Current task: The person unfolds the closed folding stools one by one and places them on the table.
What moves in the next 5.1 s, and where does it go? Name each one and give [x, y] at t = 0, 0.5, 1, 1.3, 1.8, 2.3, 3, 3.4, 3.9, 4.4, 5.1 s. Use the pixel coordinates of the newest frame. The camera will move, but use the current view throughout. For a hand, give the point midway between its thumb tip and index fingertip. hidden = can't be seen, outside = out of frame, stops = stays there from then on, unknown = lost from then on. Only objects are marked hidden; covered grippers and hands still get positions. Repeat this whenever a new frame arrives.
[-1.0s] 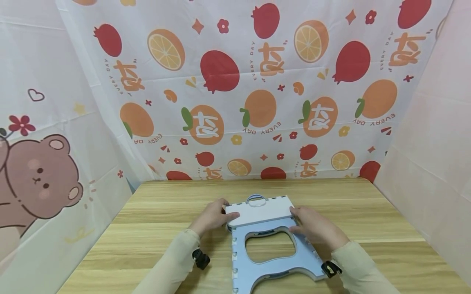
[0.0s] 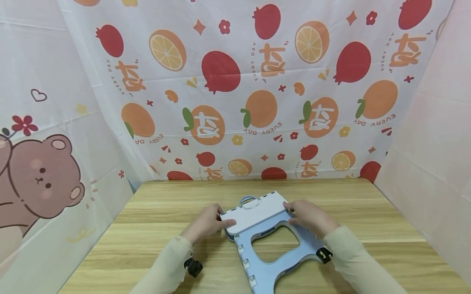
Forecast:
blue and white folding stool: [272, 239] [273, 239] [272, 238] [271, 238] [272, 237] [272, 235] [273, 235] [273, 235] [271, 236] [266, 233] [257, 221]
left hand: [217, 222] [214, 226] [213, 232] [214, 237] [215, 243] [216, 236] [219, 237] [219, 237] [217, 236] [212, 231] [207, 216]
right hand: [274, 215] [271, 212] [267, 211] [266, 209] [261, 208] [275, 243] [274, 267] [273, 271] [270, 274] [265, 272] [256, 260]

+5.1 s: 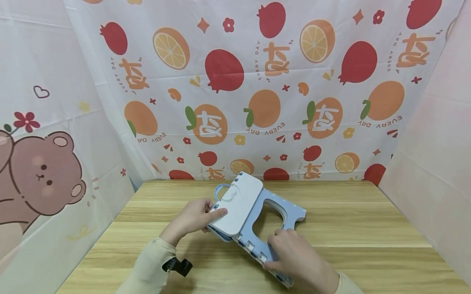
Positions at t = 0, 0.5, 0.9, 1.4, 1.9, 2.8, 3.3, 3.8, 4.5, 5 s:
blue and white folding stool: [258, 222] [254, 214] [253, 209] [252, 204] [252, 201] [256, 201] [256, 201] [256, 201] [259, 203] [264, 205]
left hand: [208, 216] [209, 203] [210, 199] [219, 196] [225, 196] [239, 211] [242, 223] [244, 226] [238, 225] [235, 228]
right hand: [257, 262] [252, 252] [250, 246] [246, 242] [245, 238] [241, 239] [242, 240] [243, 240] [257, 238] [271, 239]

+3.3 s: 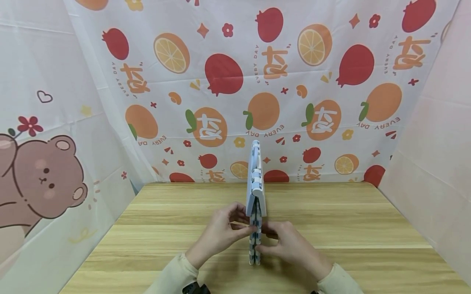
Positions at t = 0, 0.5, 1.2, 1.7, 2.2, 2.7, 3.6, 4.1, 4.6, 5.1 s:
blue and white folding stool: [255, 202] [255, 203] [259, 204] [264, 206] [265, 208] [267, 208] stops
left hand: [242, 223] [243, 227] [238, 226] [234, 229] [233, 229] [231, 228] [221, 215] [236, 177] [242, 182] [244, 185]
right hand: [241, 241] [243, 241] [257, 239] [271, 240] [275, 239] [277, 237] [292, 213] [275, 183] [268, 186] [268, 188]

